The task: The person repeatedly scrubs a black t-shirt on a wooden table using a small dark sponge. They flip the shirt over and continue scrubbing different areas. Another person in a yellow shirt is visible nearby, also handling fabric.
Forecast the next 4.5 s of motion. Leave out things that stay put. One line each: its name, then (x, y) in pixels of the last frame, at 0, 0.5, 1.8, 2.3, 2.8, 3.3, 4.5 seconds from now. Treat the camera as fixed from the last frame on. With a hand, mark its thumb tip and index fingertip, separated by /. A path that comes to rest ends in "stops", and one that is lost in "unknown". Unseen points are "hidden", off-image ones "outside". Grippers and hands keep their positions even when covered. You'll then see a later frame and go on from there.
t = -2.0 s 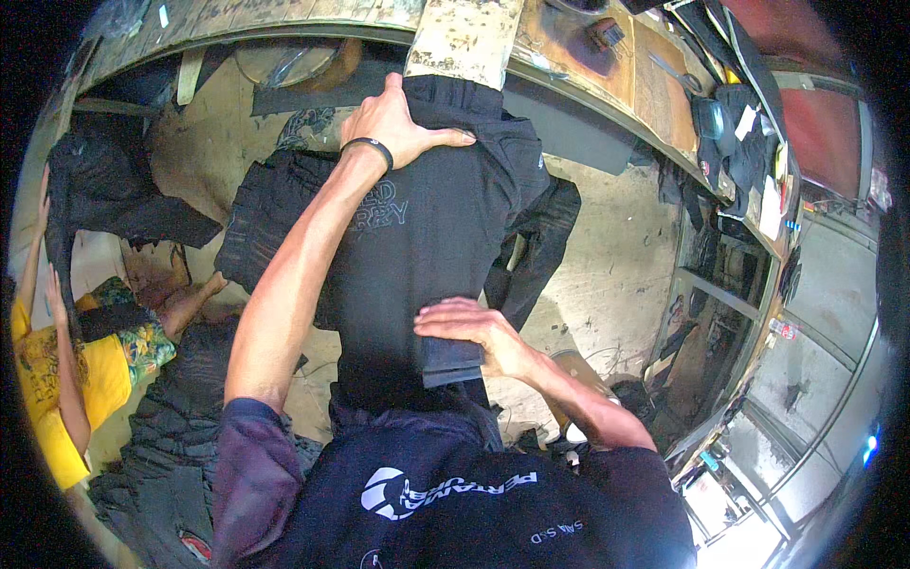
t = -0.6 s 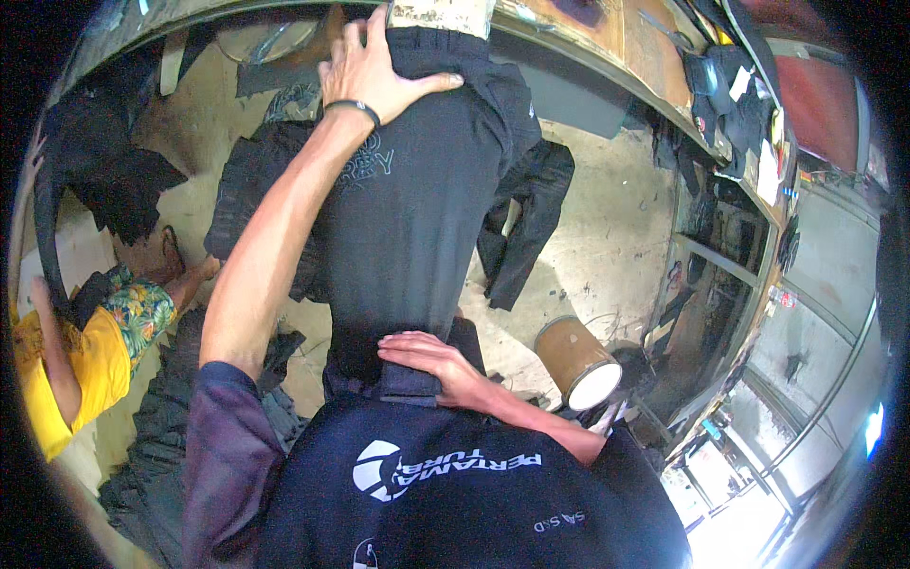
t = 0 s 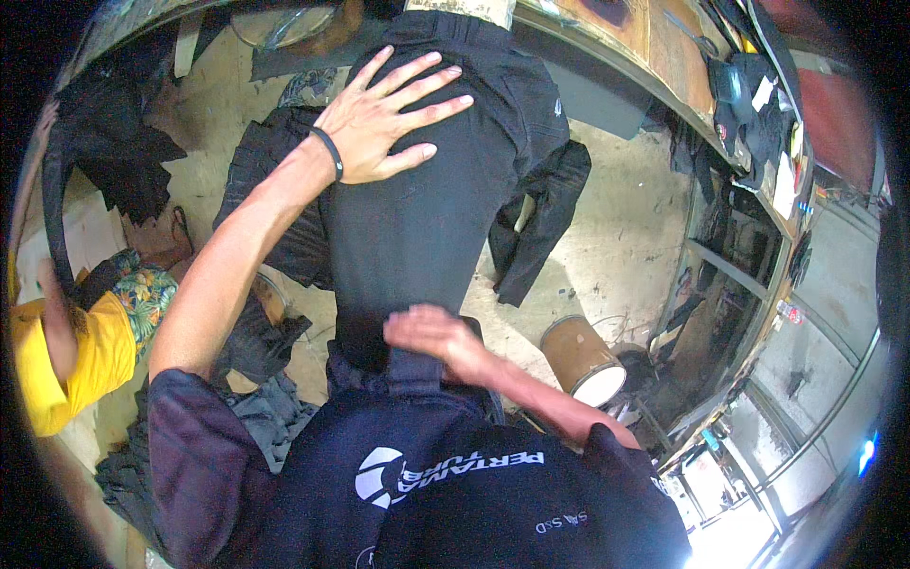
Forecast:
black trousers with logo print: (419, 199) (417, 193) (420, 205) (425, 160) (434, 170) (429, 167) (434, 210)
small dark sponge: (414, 367) (391, 271) (394, 372) (407, 237) (395, 337) (371, 280) (515, 222)
left hand: (427, 144)/(469, 102) (421, 145)/(465, 102) (504, 143)/(543, 105) (477, 113)/(515, 72) (483, 116)/(519, 73) unknown
right hand: (423, 345)/(380, 316) (406, 334)/(367, 307) (404, 373)/(372, 335) (406, 272)/(378, 215) (409, 324)/(363, 279) (379, 282)/(349, 235) (490, 250)/(525, 215)

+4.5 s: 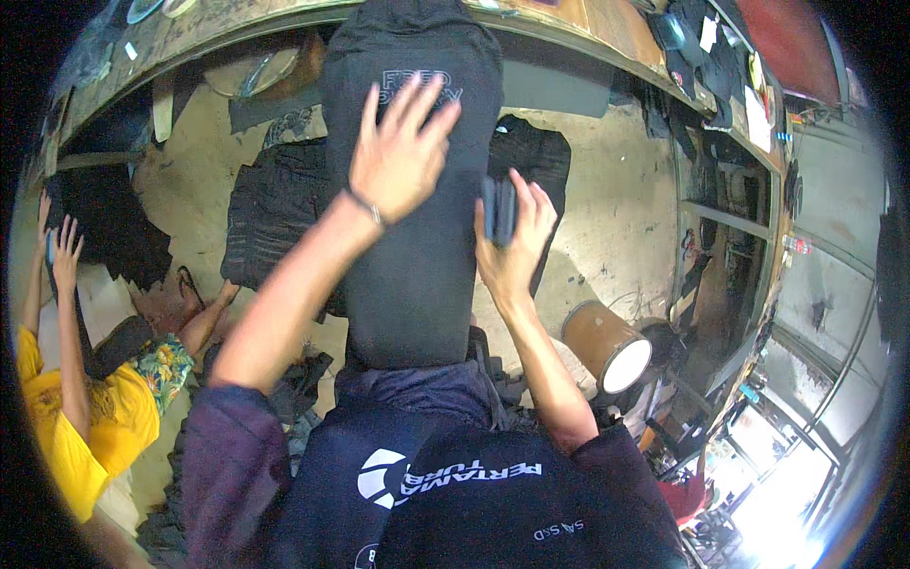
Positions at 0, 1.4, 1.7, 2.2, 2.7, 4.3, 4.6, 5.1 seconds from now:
black trousers with logo print: (419, 213) (403, 190) (412, 200) (409, 196) (407, 197) (409, 264) (410, 242) (413, 195)
small dark sponge: (498, 209) (409, 345) (422, 374) (424, 376) (394, 334) (513, 235) (539, 272) (400, 344)
left hand: (434, 142)/(446, 92) (446, 41)/(403, 29) (469, 52)/(436, 12) (471, 53)/(425, 21) (470, 53)/(424, 23) (397, 388)/(388, 382) (324, 319)/(301, 303) (459, 125)/(441, 41)
right hand: (481, 241)/(505, 199) (405, 361)/(372, 335) (439, 374)/(392, 342) (427, 355)/(387, 331) (406, 353)/(369, 319) (485, 246)/(504, 214) (520, 276)/(532, 252) (408, 339)/(369, 310)

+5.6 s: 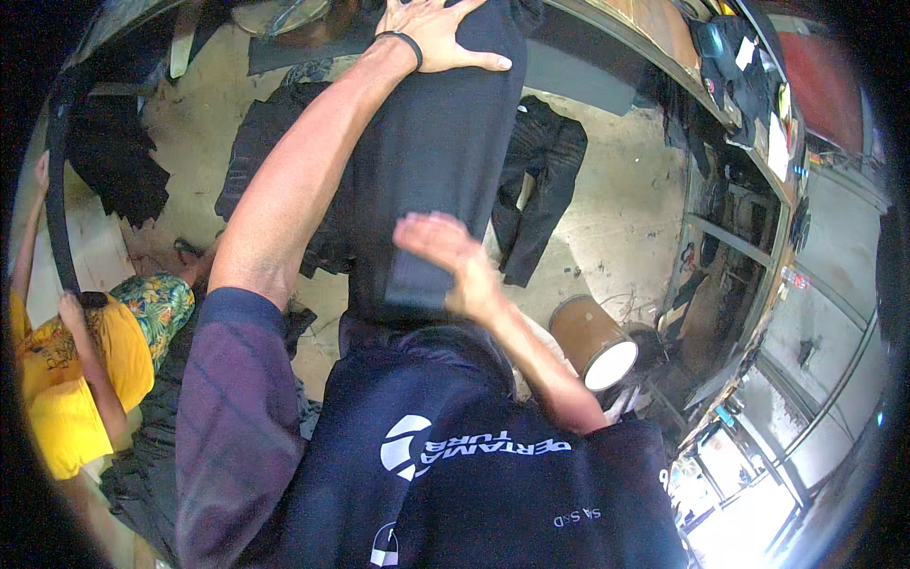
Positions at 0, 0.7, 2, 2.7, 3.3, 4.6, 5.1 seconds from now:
black trousers with logo print: (434, 149) (440, 131) (416, 269) (427, 183) (424, 147) (443, 92) (450, 119)
small dark sponge: (421, 277) (512, 183) (445, 340) (470, 139) (505, 100) (421, 153) (412, 248)
left hand: (506, 67)/outside (412, 11)/outside (338, 301)/(333, 292) (444, 117)/(457, 65) (320, 235)/(316, 214) (530, 82)/(495, 33) (532, 79)/(494, 30)
right hand: (422, 313)/(400, 267) (489, 184)/(510, 166) (439, 330)/(462, 313) (472, 158)/(503, 105) (505, 112)/(528, 73) (434, 162)/(408, 113) (409, 287)/(379, 250)

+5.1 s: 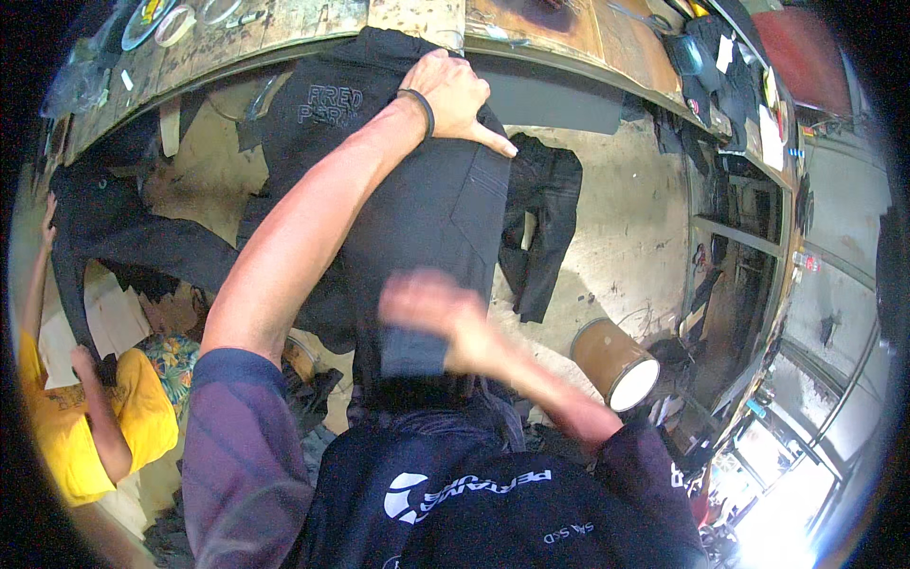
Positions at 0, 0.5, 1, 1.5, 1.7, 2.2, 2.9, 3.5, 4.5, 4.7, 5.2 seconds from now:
black trousers with logo print: (427, 220) (424, 239) (410, 251) (398, 252) (412, 265) (416, 242) (418, 248) (420, 248) (426, 236) (422, 258) (422, 249)
small dark sponge: (412, 349) (416, 401) (493, 313) (438, 144) (534, 113) (402, 332) (399, 378) (416, 393) (397, 307) (399, 405) (483, 164)
left hand: (504, 159)/(457, 104) (508, 158)/(463, 99) (414, 337)/(331, 280) (451, 379)/(467, 330) (432, 220)/(441, 145) (477, 170)/(446, 63) (479, 157)/(443, 87) unknown
right hand: (415, 383)/(381, 356) (418, 406)/(387, 365) (491, 302)/(504, 263) (468, 169)/(456, 117) (503, 131)/(535, 111) (412, 330)/(376, 299) (404, 370)/(367, 341) (424, 381)/(384, 358) (406, 363)/(379, 327) (403, 404)/(368, 367) (476, 171)/(497, 126)

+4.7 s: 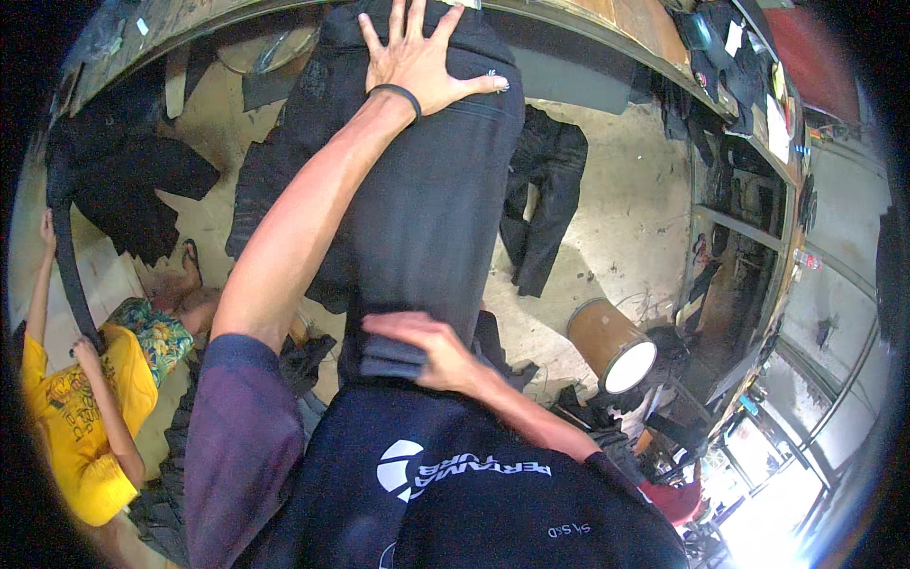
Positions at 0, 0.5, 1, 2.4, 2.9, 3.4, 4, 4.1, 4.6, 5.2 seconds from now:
black trousers with logo print: (427, 192) (426, 189) (427, 162) (428, 161) (427, 169) (425, 188) (423, 228) (421, 236) (418, 233) (401, 237)
small dark sponge: (392, 356) (494, 107) (404, 357) (402, 330) (393, 372) (452, 354) (431, 311) (423, 356) (538, 211) (480, 251)
left hand: (493, 82)/(447, 5) (470, 99)/(472, 33) (508, 41)/(468, 34) (499, 4)/(456, 5) (498, 6)/(455, 4) (512, 35)/(484, 0) (495, 150)/(482, 73) (493, 145)/(475, 60) (398, 390)/(399, 375) (373, 427)/(361, 422)
right hand: (397, 356)/(361, 311) (486, 114)/(510, 69) (408, 354)/(378, 326) (407, 337)/(373, 302) (406, 365)/(370, 345) (439, 365)/(435, 321) (413, 333)/(413, 285) (418, 355)/(412, 313) (507, 218)/(547, 185) (470, 263)/(490, 225)

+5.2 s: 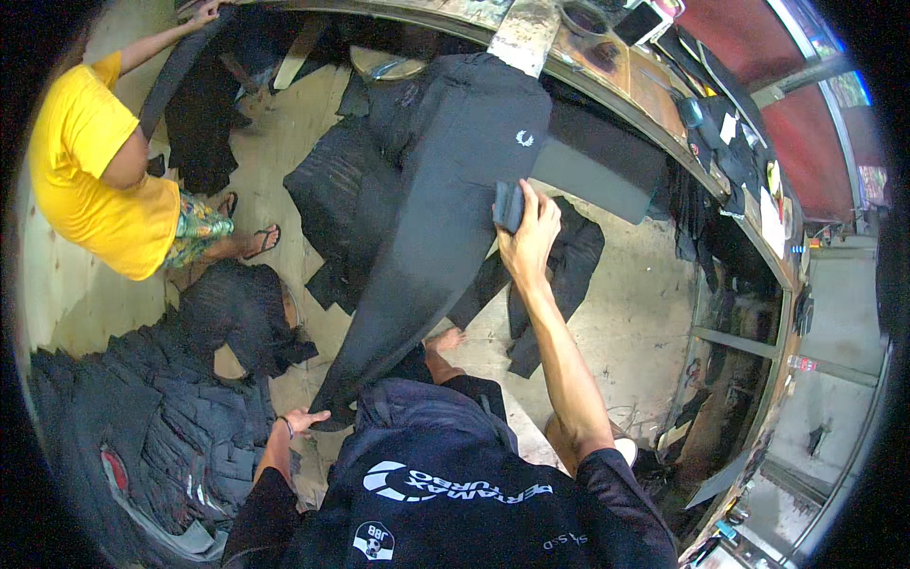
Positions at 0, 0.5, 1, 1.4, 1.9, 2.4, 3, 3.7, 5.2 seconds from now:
black trousers with logo print: (444, 206) (465, 184) (470, 167) (470, 176) (442, 218) (459, 197) (466, 179) (471, 164) (477, 144)
small dark sponge: (508, 208) (529, 138) (527, 146) (526, 195) (367, 186) (452, 133) (503, 76) (546, 163) (504, 129)
left hand: (327, 414)/(315, 409) (488, 116)/(439, 86) (461, 132)/(432, 104) (450, 156)/(425, 121) (349, 201)/(356, 192) (438, 110)/(439, 133) (382, 255)/(378, 244) (451, 100)/(441, 75) (528, 85)/(486, 29)
right hand: (496, 224)/(522, 181) (524, 157)/(547, 120) (508, 150)/(548, 137) (508, 192)/(537, 185) (371, 220)/(382, 164) (469, 153)/(472, 108) (492, 87)/(514, 63) (532, 157)/(564, 157) (500, 146)/(509, 112)

